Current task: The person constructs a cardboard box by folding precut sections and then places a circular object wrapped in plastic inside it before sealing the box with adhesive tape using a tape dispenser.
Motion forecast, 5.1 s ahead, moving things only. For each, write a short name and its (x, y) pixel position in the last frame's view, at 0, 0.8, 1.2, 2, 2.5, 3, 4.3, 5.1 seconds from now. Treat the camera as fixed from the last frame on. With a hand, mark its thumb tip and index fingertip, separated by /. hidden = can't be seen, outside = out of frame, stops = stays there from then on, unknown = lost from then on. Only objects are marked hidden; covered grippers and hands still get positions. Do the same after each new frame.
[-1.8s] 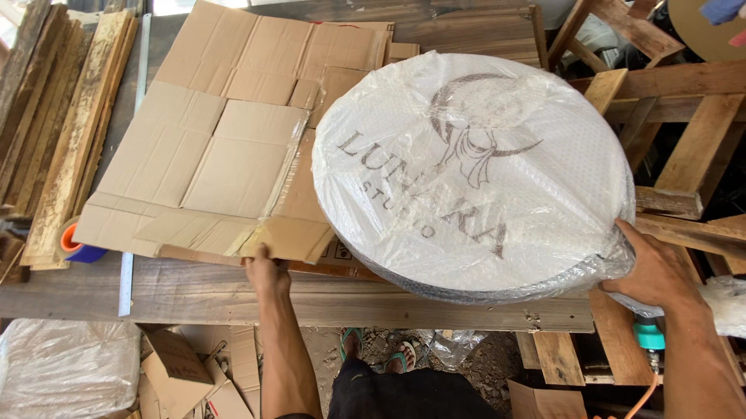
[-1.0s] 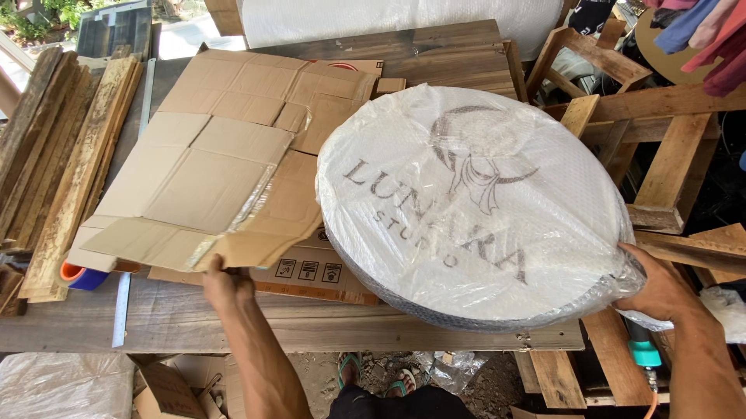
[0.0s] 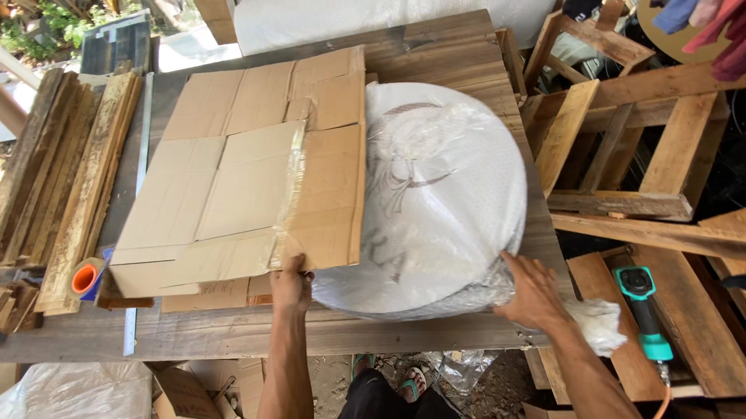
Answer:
brown cardboard box: (251, 180) (250, 185) (252, 178) (249, 162) (241, 166) (231, 161) (236, 162) (225, 161)
round plastic-wrapped sign: (414, 200) (369, 167) (372, 150) (369, 134) stops
left hand: (303, 255)/(299, 254) (310, 281)/(316, 285) (339, 274)/(346, 281) (209, 304)/(205, 312) (144, 310)/(133, 308) (150, 313)/(146, 313) (141, 284)/(132, 274) (129, 298)/(137, 278)
right hand: (493, 310)/(503, 254) (379, 213)/(367, 176) (388, 180)/(391, 147) (350, 221)/(371, 195) (236, 303)/(206, 266) (236, 269)/(200, 246) (185, 318)/(184, 287) (184, 284)/(198, 265)

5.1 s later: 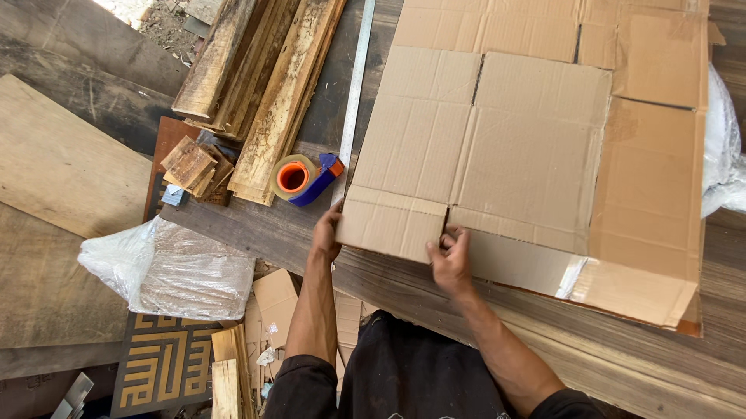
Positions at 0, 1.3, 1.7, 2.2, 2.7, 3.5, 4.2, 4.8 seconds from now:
brown cardboard box: (539, 111) (565, 95) (565, 96) (582, 98) (600, 92) (631, 87) (628, 86) (587, 87)
round plastic-wrapped sign: (719, 134) hidden outside hidden hidden hidden hidden outside
left hand: (341, 221)/(346, 197) (390, 224)/(378, 204) (374, 188)/(373, 187) (419, 208)/(391, 202) (450, 216)/(415, 208) (498, 224)/(438, 208) (441, 230)/(435, 210) (465, 241)/(438, 210)
right hand: (430, 242)/(449, 225) (509, 245)/(511, 233) (501, 250)/(509, 224) (539, 265)/(547, 230) (568, 267)/(574, 234) (604, 261)/(607, 228) (601, 261)/(605, 226) (542, 247)/(574, 216)

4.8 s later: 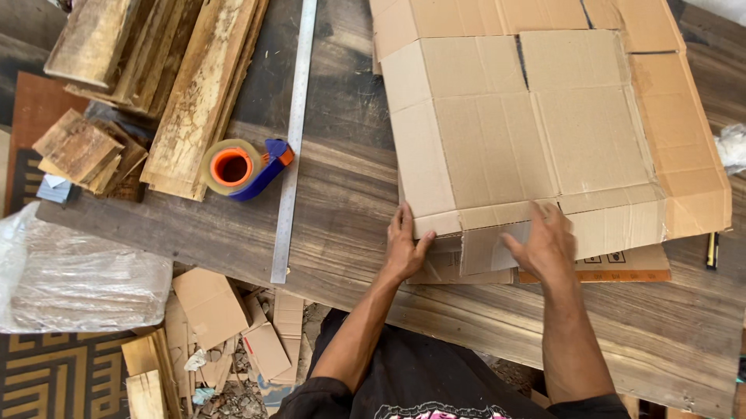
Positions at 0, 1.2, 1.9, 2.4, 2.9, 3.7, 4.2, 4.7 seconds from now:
brown cardboard box: (557, 87) (530, 108) (537, 115) (539, 117) (540, 113) (539, 104) (517, 91) (534, 91)
round plastic-wrapped sign: (732, 149) (676, 125) (694, 143) (685, 138) (671, 138) (664, 134) (663, 119) (663, 119)
left hand: (435, 236)/(405, 203) (370, 225)/(361, 208) (411, 249)/(391, 214) (480, 255)/(495, 210) (481, 251)/(489, 207) (486, 239)/(502, 217) (513, 274)/(501, 257) (482, 246)/(491, 225)
right hand: (506, 241)/(533, 210) (397, 272)/(397, 221) (497, 283)/(511, 229) (533, 242)/(534, 218) (618, 246)/(610, 216) (554, 237)/(581, 205) (535, 231)/(552, 199) (547, 233)/(565, 197)

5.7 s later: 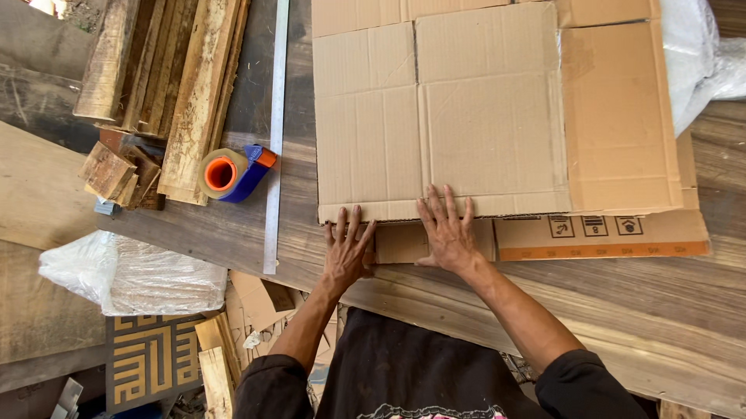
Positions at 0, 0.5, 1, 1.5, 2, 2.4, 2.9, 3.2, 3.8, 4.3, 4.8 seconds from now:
brown cardboard box: (490, 64) (496, 71) (497, 73) (496, 70) (499, 72) (497, 71) (490, 77) (487, 69) (483, 62) (477, 66) (480, 77)
blue and orange tape dispenser: (234, 173) (234, 173) (234, 173) (234, 173) (234, 173) (234, 173) (234, 173) (234, 173) (234, 173) (243, 175) (264, 198)
left hand: (371, 274)/(376, 221) (358, 236)/(357, 217) (370, 233)/(360, 205) (376, 235)/(345, 200) (378, 233)/(348, 199) (380, 228)/(343, 194) (349, 210)/(309, 225) (359, 211)/(317, 231) (311, 210)/(293, 210) (254, 200)/(244, 188) (268, 236)/(262, 215)
right hand: (421, 259)/(418, 202) (425, 249)/(406, 212) (426, 235)/(417, 215) (409, 264)/(411, 212) (424, 231)/(410, 209) (401, 232)/(406, 205) (394, 233)/(405, 200) (398, 233)/(399, 202) (371, 232)/(365, 198) (311, 239)/(307, 206) (276, 239)/(256, 194)

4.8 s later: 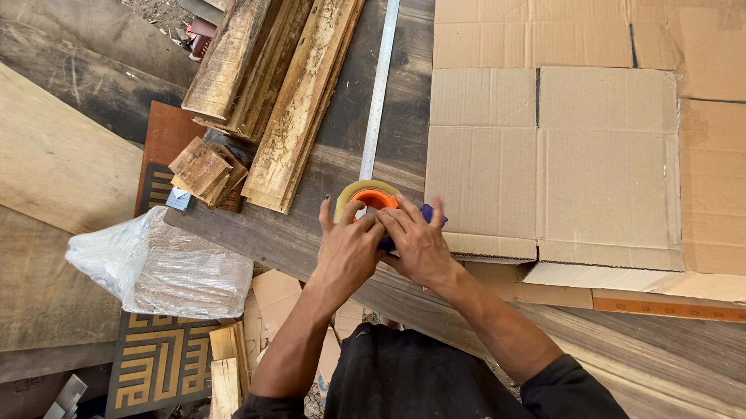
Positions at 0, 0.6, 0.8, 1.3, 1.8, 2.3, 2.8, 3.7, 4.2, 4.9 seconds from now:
blue and orange tape dispenser: (385, 214) (508, 233) (521, 239) (522, 227) (472, 255) (493, 228) (463, 232) (459, 221) (472, 214) (440, 211)
left hand: (381, 253)/(379, 231) (475, 294)/(472, 248) (479, 284)/(482, 261) (445, 288)/(452, 287) (430, 305)/(435, 298) (425, 277)/(421, 283) (436, 265)/(434, 266) (434, 261)/(434, 271) (427, 255)/(426, 249) (430, 237)/(433, 206)
right hand: (383, 257)/(378, 209) (525, 206)/(519, 216) (542, 213)/(531, 223) (540, 203)/(530, 214) (444, 291)/(466, 261) (474, 261)/(495, 238) (448, 264)/(468, 237) (443, 265)/(467, 231) (451, 244)/(473, 216) (423, 253)/(448, 212)

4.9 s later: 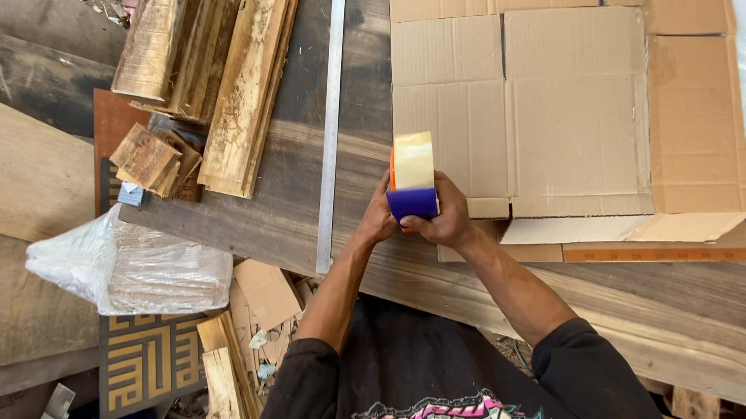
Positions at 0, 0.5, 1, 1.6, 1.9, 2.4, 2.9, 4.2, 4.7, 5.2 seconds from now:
brown cardboard box: (571, 70) (571, 73) (570, 73) (572, 70) (572, 69) (569, 68) (569, 73) (574, 70) (581, 89) (590, 113)
round plastic-wrapped sign: (741, 76) (741, 76) (741, 76) (741, 76) (741, 76) (741, 76) (741, 76) (741, 76) outside outside
blue and orange tape dispenser: (413, 180) (432, 168) (424, 156) (419, 157) (428, 151) (422, 107) (422, 105) (423, 106) (434, 140) (466, 190)
left hand: (407, 209)/(407, 176) (400, 208)/(410, 182) (421, 227)/(411, 194) (434, 212)/(392, 168) (434, 213)/(390, 169) (432, 213)/(395, 162) (429, 212)/(422, 193) (425, 170)/(385, 136) (458, 196)/(412, 157) (487, 248)/(422, 194)
right hand: (400, 226)/(422, 181) (419, 186)/(436, 168) (412, 163)/(427, 154) (402, 169)/(418, 152) (405, 159)/(428, 147) (401, 111)/(426, 100) (403, 107)/(427, 97) (402, 114)/(424, 106) (422, 156)/(439, 146) (448, 207)/(464, 187)

